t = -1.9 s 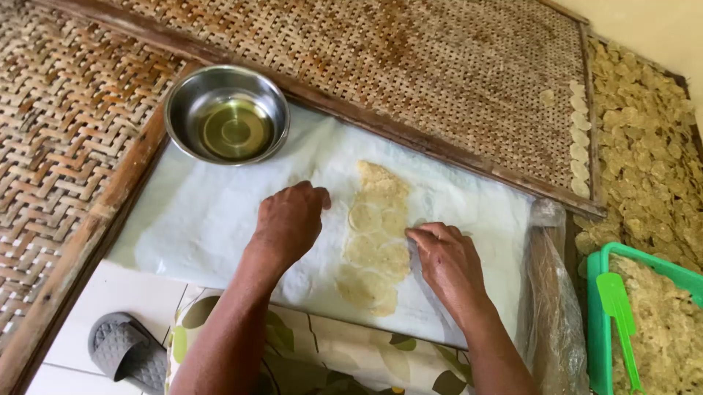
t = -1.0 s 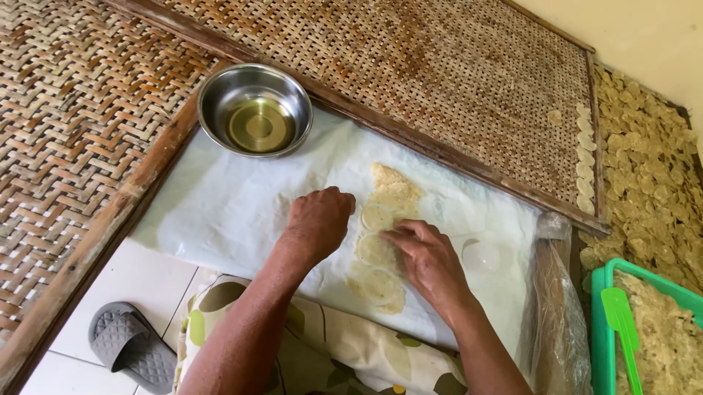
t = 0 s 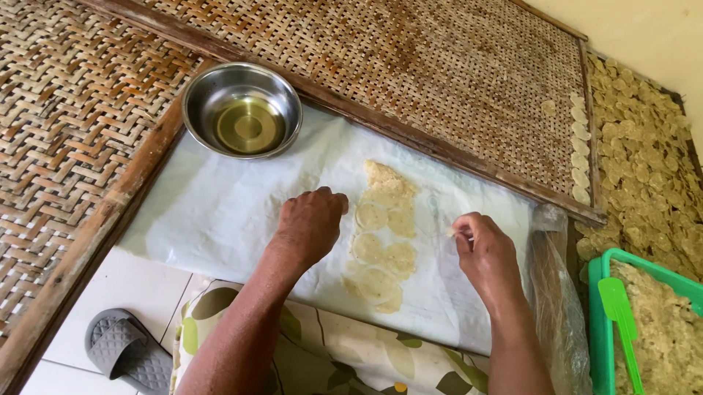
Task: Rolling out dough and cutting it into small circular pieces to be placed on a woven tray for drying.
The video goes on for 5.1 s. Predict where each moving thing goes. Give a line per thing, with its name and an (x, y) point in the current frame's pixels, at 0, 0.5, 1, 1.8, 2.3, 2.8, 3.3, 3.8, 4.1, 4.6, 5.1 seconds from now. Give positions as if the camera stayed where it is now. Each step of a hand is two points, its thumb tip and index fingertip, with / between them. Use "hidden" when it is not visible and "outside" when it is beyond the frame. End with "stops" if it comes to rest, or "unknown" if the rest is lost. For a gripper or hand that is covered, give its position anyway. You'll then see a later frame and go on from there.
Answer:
left hand: (326, 216)/(340, 210) (328, 212)/(341, 209) (328, 213)/(342, 209) (331, 213)/(338, 210) (331, 217)/(338, 213) (332, 219)/(339, 212) (333, 218)/(339, 212) (333, 220)/(339, 212) (332, 220)/(338, 212) (338, 219)/(340, 210) (341, 223)/(340, 209)
right hand: (455, 237)/(455, 228) (413, 241)/(421, 235) (409, 240)/(418, 233) (422, 210)/(418, 186) (420, 202)/(422, 178) (399, 198)/(402, 191) (403, 205)/(398, 186) (398, 190)/(406, 175) (416, 203)/(396, 182) (381, 231)/(355, 216) (381, 244)/(355, 237)

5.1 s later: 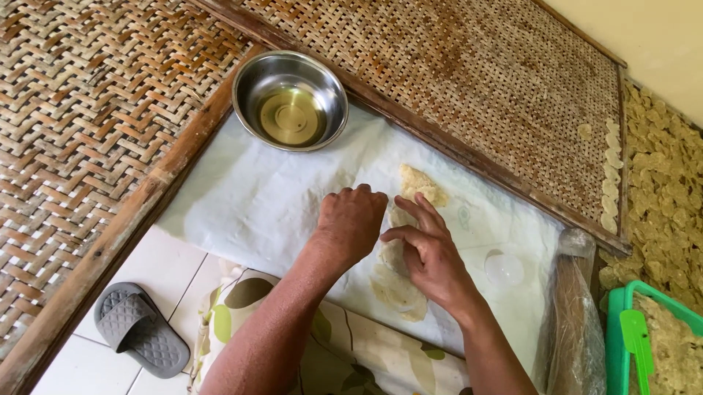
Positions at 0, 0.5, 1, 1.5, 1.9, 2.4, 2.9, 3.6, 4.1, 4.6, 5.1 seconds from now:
strip of dough trimming: (414, 314) (414, 314) (414, 314) (418, 312) (420, 310) (424, 309) (440, 306) (436, 298) (470, 307) (447, 196) hidden
left hand: (371, 226)/(372, 211) (368, 221)/(372, 213) (367, 219)/(372, 214) (369, 219)/(374, 213) (368, 219)/(373, 215) (368, 215)/(377, 212) (369, 214)/(378, 212) (353, 236)/(367, 237) (349, 236)/(364, 234) (358, 235)/(372, 233) (356, 236)/(371, 232)
right hand: (411, 252)/(386, 241) (407, 272)/(384, 253) (405, 283)/(404, 275) (379, 295)/(372, 271) (395, 316)/(402, 308) (445, 308)/(444, 302) (446, 307)/(452, 308) (437, 301)/(430, 289) (483, 312)/(478, 301) (456, 211)/(458, 203) (429, 274)/(420, 262)

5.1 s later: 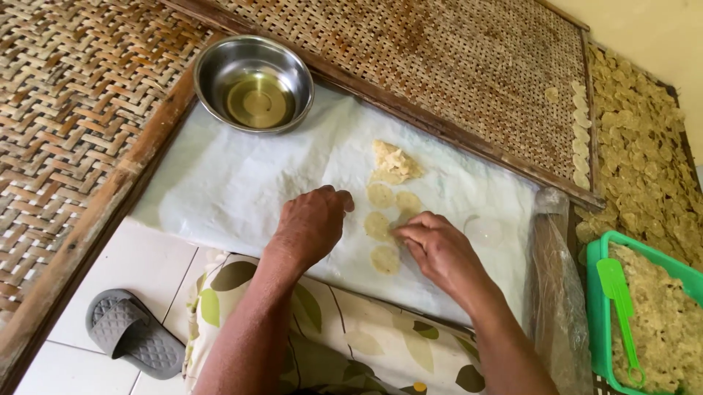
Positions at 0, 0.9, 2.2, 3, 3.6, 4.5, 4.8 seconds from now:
round dough disc: (409, 203) (409, 203) (409, 203) (407, 205) (397, 197) (394, 195) (399, 199)
small dough scrap: (393, 233) (419, 231) hidden hidden hidden hidden hidden
left hand: (331, 212)/(346, 208) (331, 216)/(346, 209) (343, 214)/(350, 208) (344, 216)/(352, 210) (379, 188)/(381, 172) (387, 186)/(388, 165) (389, 193)/(392, 171)
right hand: (405, 243)/(396, 232) (427, 233)/(430, 231) (416, 191)/(415, 187) (416, 207)/(421, 205) (412, 207)/(410, 188) (419, 200)/(416, 180) (417, 202)/(419, 182)

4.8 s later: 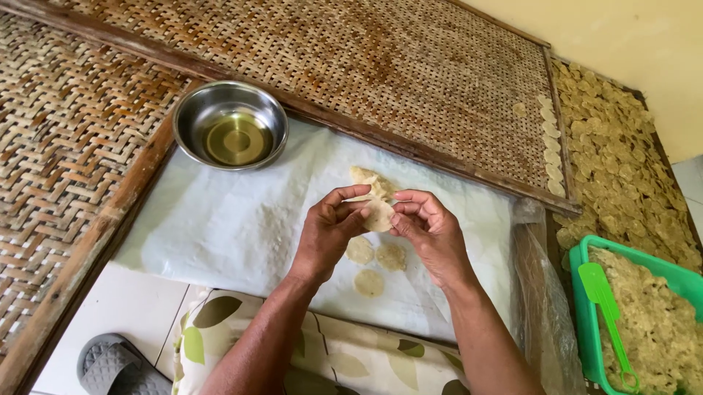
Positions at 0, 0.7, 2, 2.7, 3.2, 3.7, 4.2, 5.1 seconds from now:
round dough disc: (378, 216) (523, 181) (530, 157) (528, 177) (530, 178) stops
left hand: (366, 211)/(368, 190) (361, 215)/(359, 188) (357, 222)/(357, 195) (358, 227)/(359, 200) (359, 230)/(361, 200) (332, 212)/(333, 195) (314, 193)/(312, 194) (314, 197)/(316, 185)
right hand: (394, 218)/(395, 198) (528, 181)/(528, 171) (541, 157)/(541, 145) (539, 179)/(542, 168) (543, 180)/(541, 176) (556, 179)/(551, 174) (424, 209)/(427, 206) (356, 221)/(356, 221)

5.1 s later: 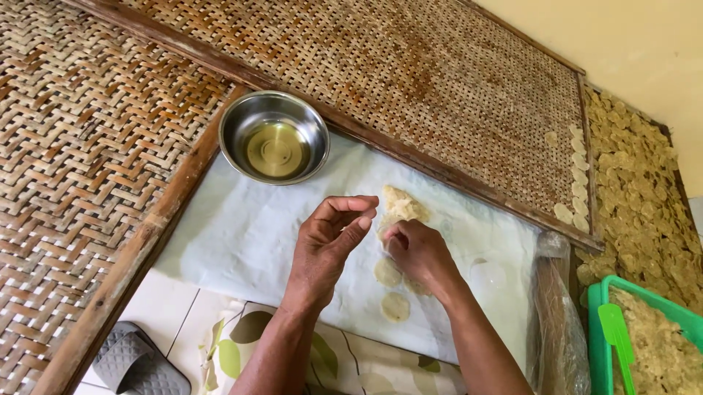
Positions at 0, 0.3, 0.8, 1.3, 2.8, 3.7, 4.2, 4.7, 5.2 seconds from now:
round dough disc: (387, 234) (385, 235) (410, 238) (413, 239) (529, 202) (556, 194) (561, 192) stops
left hand: (366, 220)/(367, 207) (368, 222)/(369, 208) (374, 223)/(370, 197) (389, 234)/(390, 214) (394, 244)/(399, 224) (386, 247)/(391, 226) (387, 252)/(394, 229) (385, 252)/(391, 227) (342, 210)/(341, 211)
right hand: (391, 240)/(390, 239) (378, 244)/(386, 242) (423, 240)/(424, 234) (437, 237)/(434, 233) (547, 203)/(544, 191) (572, 196)/(571, 186) (577, 194)/(573, 186) (570, 207)/(575, 190) (509, 247)/(515, 245)

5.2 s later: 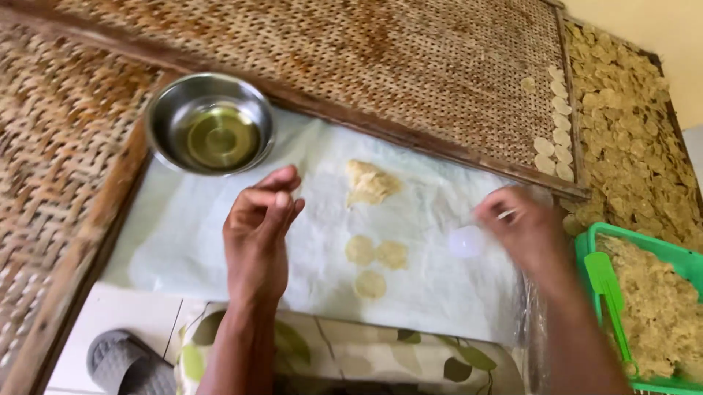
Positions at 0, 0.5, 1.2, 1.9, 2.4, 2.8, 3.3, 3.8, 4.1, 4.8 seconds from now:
ragged-edged dough disc: (392, 255) (387, 256) (412, 253) (522, 171) (531, 125) (539, 130) stops
left hand: (281, 198)/(281, 200) (287, 196)/(287, 178) (301, 206)/(300, 183) (297, 209)/(294, 186) (297, 236)/(294, 219) (288, 244)/(289, 227) (279, 247)/(291, 237) (288, 251)/(295, 238) (310, 237)/(302, 235) (311, 195)/(320, 184)
right hand: (476, 213)/(483, 210) (375, 264)/(381, 256) (424, 251)/(417, 244) (534, 167)/(532, 166) (543, 125)/(543, 124) (550, 133)/(551, 133) (554, 133)/(553, 134) (558, 135)/(558, 132) (549, 127)/(552, 124) (383, 280)/(386, 273)

